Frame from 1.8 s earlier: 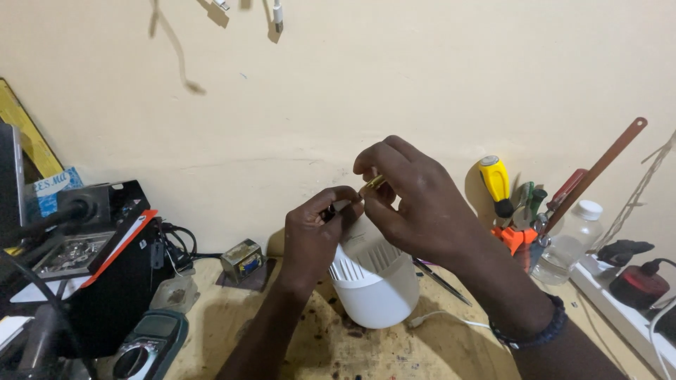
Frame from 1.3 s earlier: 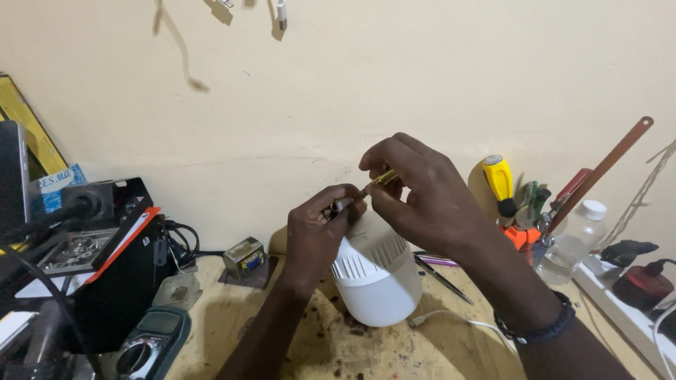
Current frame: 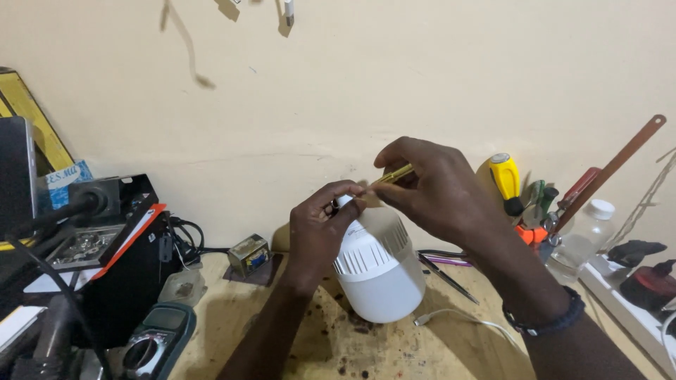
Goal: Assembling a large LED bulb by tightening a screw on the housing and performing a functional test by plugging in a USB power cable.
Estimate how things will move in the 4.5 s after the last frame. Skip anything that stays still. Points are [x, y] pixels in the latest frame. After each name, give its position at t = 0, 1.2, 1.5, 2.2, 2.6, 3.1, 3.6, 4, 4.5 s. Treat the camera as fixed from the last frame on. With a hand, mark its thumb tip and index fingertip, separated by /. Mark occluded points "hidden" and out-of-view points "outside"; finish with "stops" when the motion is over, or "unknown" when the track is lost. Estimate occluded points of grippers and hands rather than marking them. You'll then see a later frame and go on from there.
large white LED bulb: [376, 267] [375, 265] [377, 267] [377, 267] [376, 269] [373, 265] [372, 264] [383, 274] [390, 269]
small gold precision screwdriver: [391, 176] [395, 170] [395, 171] [389, 173] [393, 166] [386, 168] [394, 166] [415, 163] [410, 165]
left hand: [364, 200]/[364, 186] [361, 201]/[363, 185] [359, 201]/[361, 186] [360, 201]/[360, 184] [357, 202]/[360, 184] [359, 201]/[358, 181] [358, 202]/[357, 176] [378, 215]/[359, 170] [373, 209]/[373, 209]
right hand: [381, 182]/[381, 162] [379, 179]/[381, 164] [383, 180]/[376, 154] [373, 180]/[378, 157] [375, 174]/[373, 154] [370, 178]/[375, 151] [374, 178]/[376, 155] [387, 168]/[394, 148] [389, 172]/[391, 158]

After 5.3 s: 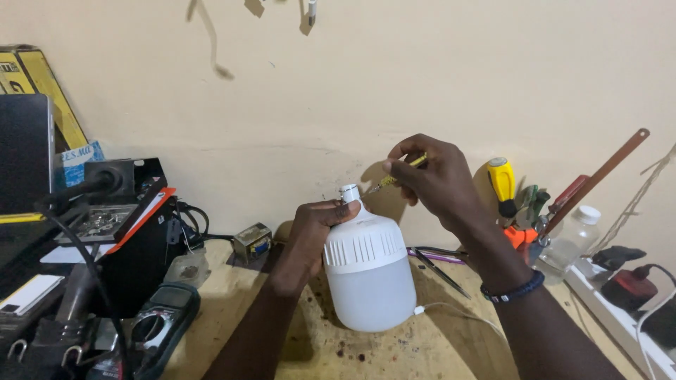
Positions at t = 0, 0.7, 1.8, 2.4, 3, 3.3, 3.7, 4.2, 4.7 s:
right hand: [389, 168]/[388, 160] [385, 177]/[381, 158] stops

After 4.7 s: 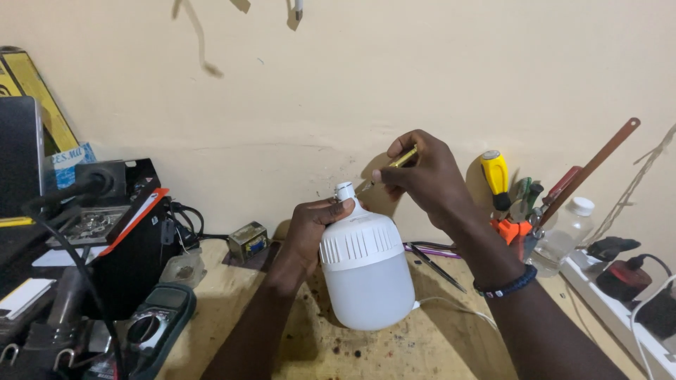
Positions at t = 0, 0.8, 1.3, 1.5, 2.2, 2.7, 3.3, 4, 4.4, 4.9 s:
large white LED bulb: [364, 265] [349, 263] [329, 275] [329, 273] [330, 258] [336, 246] [331, 240] [339, 243] stops
small gold precision screwdriver: [391, 168] [409, 151] [387, 230] [387, 234] [389, 250] [389, 262] stops
white USB cable: [465, 308] [465, 308] [465, 308] [465, 308] [465, 308] [465, 308] [440, 270] [443, 278] [447, 277] [450, 279]
left hand: [355, 201]/[360, 206] [331, 204]/[345, 197] [321, 207]/[336, 196] [323, 206]/[338, 198] [319, 208]/[323, 176] [330, 201]/[315, 168] [331, 200]/[315, 166] [333, 198]/[325, 161] [336, 201]/[324, 165] [338, 202]/[326, 166]
right hand: [381, 176]/[388, 157] [393, 158]/[407, 134] [377, 240]/[369, 231] [376, 253]/[365, 245] [372, 261]/[362, 258] [381, 256]/[369, 245] [387, 214]/[382, 204] [351, 188]/[354, 182] [351, 189]/[351, 182] [354, 188]/[348, 180]

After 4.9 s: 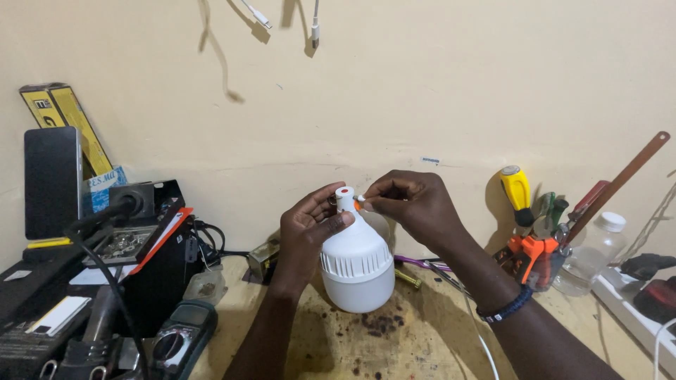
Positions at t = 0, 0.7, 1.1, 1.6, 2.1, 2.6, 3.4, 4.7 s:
white USB cable: [467, 299] [471, 300] [472, 299] [472, 298] [465, 285] [457, 258] stops
right hand: [368, 204]/[363, 197] [374, 206]/[369, 199] [375, 204]/[370, 199] [375, 205]/[370, 201] [372, 204]/[366, 194] [415, 174]/[410, 170] [423, 170]/[415, 166] [401, 181]/[392, 181]

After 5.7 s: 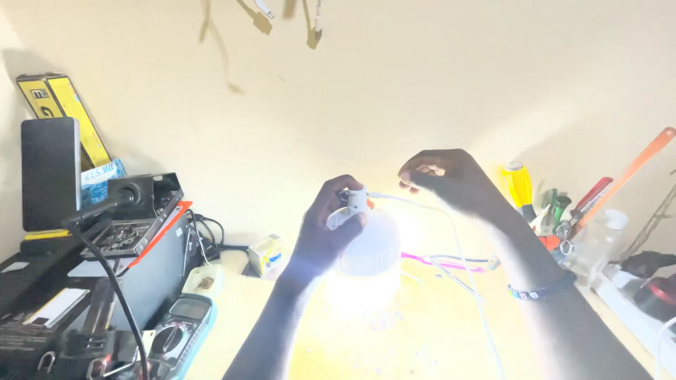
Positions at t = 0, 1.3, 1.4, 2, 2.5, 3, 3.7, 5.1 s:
large white LED bulb: [367, 256] [365, 256] [366, 256] [366, 255] [367, 255] [366, 255] [368, 256] [350, 275]
white USB cable: [462, 256] [462, 256] [462, 256] [462, 256] [462, 256] [462, 256] [467, 261] [474, 282]
left hand: [364, 219]/[360, 187] [367, 217]/[360, 184] [367, 217]/[360, 184] [368, 217]/[363, 186] [369, 218]/[365, 186] [365, 217]/[363, 184] [369, 222]/[361, 174] [338, 217]/[354, 212]
right hand: [406, 177]/[398, 178] [403, 177]/[396, 180] [403, 177]/[395, 180] [404, 180]/[393, 180] [402, 182]/[390, 182] [395, 179]/[387, 179] [379, 198]/[377, 193] [422, 237]/[408, 240]

